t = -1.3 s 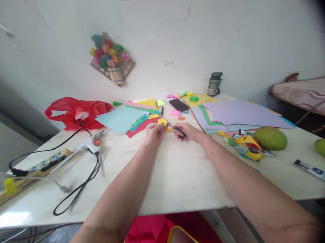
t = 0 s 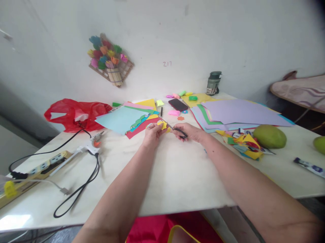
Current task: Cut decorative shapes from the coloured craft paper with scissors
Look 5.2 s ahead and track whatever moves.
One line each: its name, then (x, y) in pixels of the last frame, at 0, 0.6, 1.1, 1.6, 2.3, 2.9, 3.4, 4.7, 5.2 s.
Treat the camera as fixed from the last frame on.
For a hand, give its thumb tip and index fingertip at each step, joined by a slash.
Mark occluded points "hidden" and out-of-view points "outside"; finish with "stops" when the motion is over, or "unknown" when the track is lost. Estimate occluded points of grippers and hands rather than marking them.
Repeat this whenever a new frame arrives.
black-handled scissors: (174, 129) (175, 128) (175, 129) (175, 129) (175, 129) (175, 128) (175, 128) (180, 119) (181, 118)
small yellow paper piece: (162, 125) (163, 125) (164, 126) (163, 126) (164, 126) (164, 125) (164, 125) (170, 126) (170, 125)
left hand: (163, 124)/(159, 127) (163, 125)/(159, 127) (164, 125)/(161, 127) (164, 125)/(161, 127) (163, 125)/(160, 127) (164, 125)/(161, 126) (164, 125)/(161, 126) (170, 128)/(168, 128) (169, 126)/(168, 128)
right hand: (173, 132)/(175, 134) (173, 131)/(176, 135) (174, 133)/(174, 135) (175, 133)/(174, 135) (175, 133)/(174, 134) (176, 134)/(173, 133) (177, 133)/(173, 133) (177, 125)/(176, 125) (179, 124)/(174, 121)

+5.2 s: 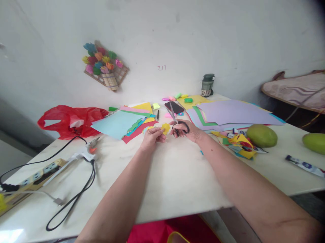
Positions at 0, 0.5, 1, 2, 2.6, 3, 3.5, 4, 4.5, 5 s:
black-handled scissors: (176, 122) (178, 120) (174, 122) (174, 123) (171, 129) (171, 131) stops
small yellow paper piece: (166, 128) (167, 130) (170, 136) (160, 128) stops
right hand: (174, 127)/(170, 125) (174, 126)/(173, 121) (171, 130)/(170, 124) (170, 131)/(171, 126) (169, 133)/(172, 136) (170, 137)/(172, 136) stops

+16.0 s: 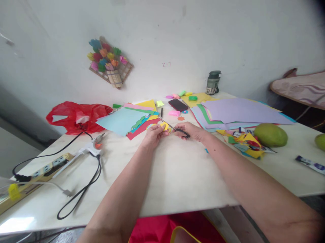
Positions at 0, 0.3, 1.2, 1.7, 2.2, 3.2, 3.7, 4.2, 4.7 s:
black-handled scissors: (175, 129) (175, 129) (174, 129) (178, 124) (180, 120) (183, 116) (181, 119) stops
small yellow paper piece: (164, 126) (164, 126) (164, 126) (167, 128) (170, 131) (170, 129) (172, 131) (171, 131) (169, 128)
left hand: (166, 126)/(165, 128) (165, 126)/(165, 127) (165, 126)/(165, 128) (168, 128)/(164, 129) (170, 131)/(167, 132) stops
right hand: (174, 135)/(173, 134) (173, 135)/(173, 134) (170, 135)/(174, 134) (174, 130)/(177, 130) (176, 127)/(176, 122) (177, 123)/(180, 119) (176, 126)/(177, 120) (175, 128)/(175, 120) (177, 126)/(177, 120)

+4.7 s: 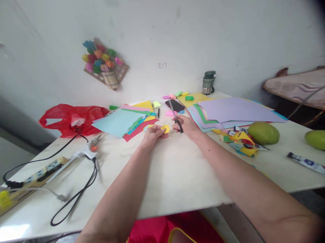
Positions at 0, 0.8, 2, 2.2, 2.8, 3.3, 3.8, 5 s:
black-handled scissors: (176, 119) (175, 121) (172, 130) stops
small yellow paper piece: (166, 129) (163, 127) (160, 126) stops
left hand: (167, 130)/(163, 130) (165, 128)/(163, 129) (161, 127)/(158, 130) stops
right hand: (173, 126)/(173, 121) (169, 129)/(172, 122) (170, 136)/(172, 135) stops

